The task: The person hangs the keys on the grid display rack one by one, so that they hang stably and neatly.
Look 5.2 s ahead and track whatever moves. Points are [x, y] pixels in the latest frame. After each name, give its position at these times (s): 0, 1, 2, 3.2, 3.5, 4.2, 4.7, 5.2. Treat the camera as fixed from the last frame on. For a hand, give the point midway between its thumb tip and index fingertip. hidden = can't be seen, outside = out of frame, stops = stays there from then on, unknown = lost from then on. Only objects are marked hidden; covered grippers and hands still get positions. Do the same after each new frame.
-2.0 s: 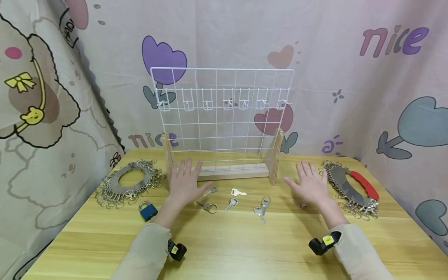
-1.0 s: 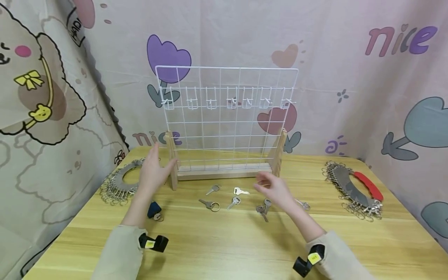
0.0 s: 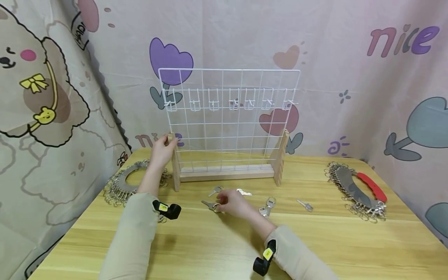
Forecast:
key on large ring: [212, 206] [214, 209] [212, 158] [169, 120] stops
right hand: [211, 207] [214, 207] [205, 151] [162, 111] [159, 106] [165, 106] [166, 107] [167, 113]

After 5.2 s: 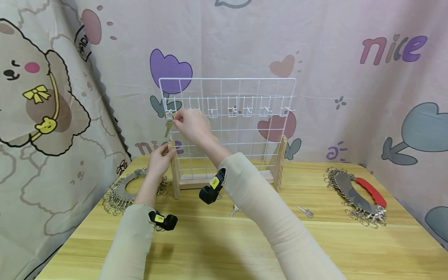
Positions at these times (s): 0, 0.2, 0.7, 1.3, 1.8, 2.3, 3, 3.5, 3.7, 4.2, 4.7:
silver key on small ring: [216, 197] [216, 197] [216, 197] [216, 197] [216, 197] [216, 198] [216, 199] [220, 188] [218, 182] [214, 166] [204, 148]
right hand: [168, 121] [170, 125] [196, 143] [219, 172] [218, 188] [215, 195] [216, 197] [215, 186] [213, 180] [206, 159] [196, 140]

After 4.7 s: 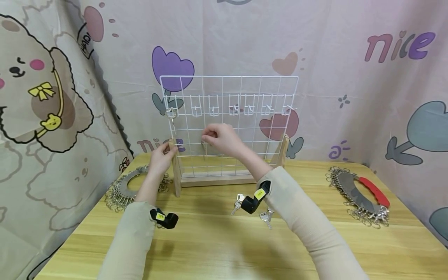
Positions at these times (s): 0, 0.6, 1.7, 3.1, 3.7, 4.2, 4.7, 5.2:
silver key on small ring: [205, 146] [195, 126] [199, 119] stops
right hand: [197, 138] [188, 118] [192, 107] [201, 139] [231, 170] [237, 195] [234, 209] [234, 210]

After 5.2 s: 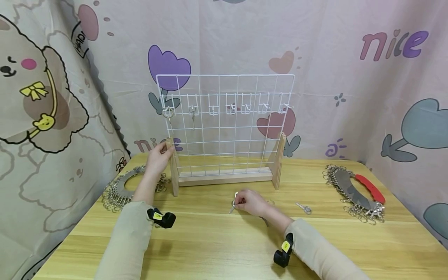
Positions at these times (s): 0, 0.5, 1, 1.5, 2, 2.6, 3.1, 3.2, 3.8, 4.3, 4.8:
round-headed key on small ring: [233, 205] [235, 202] [237, 183] [233, 164] [226, 151] [218, 132] [214, 122] stops
right hand: [231, 209] [233, 198] [233, 178] [229, 157] [223, 141] [213, 122] [211, 109] [211, 108] [210, 110] [215, 118] [231, 136]

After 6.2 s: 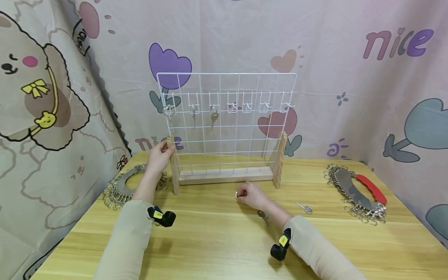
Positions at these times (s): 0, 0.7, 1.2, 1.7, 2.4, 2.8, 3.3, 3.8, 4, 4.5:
shiny angular-headed key: [239, 195] [239, 195] [239, 194] [246, 189] [252, 174] [251, 159] [242, 142] [236, 125] [235, 119] [236, 118]
right hand: [233, 200] [234, 199] [236, 193] [240, 185] [248, 168] [248, 152] [239, 133] [232, 113] [231, 107] [232, 103]

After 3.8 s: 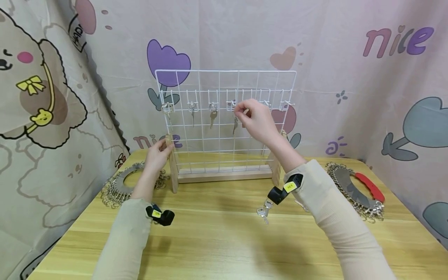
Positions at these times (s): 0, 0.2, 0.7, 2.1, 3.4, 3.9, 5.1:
shiny angular-headed key: [235, 124] [234, 118] stops
right hand: [232, 112] [231, 105] [231, 101] [237, 115] [266, 192] [262, 208] [260, 196]

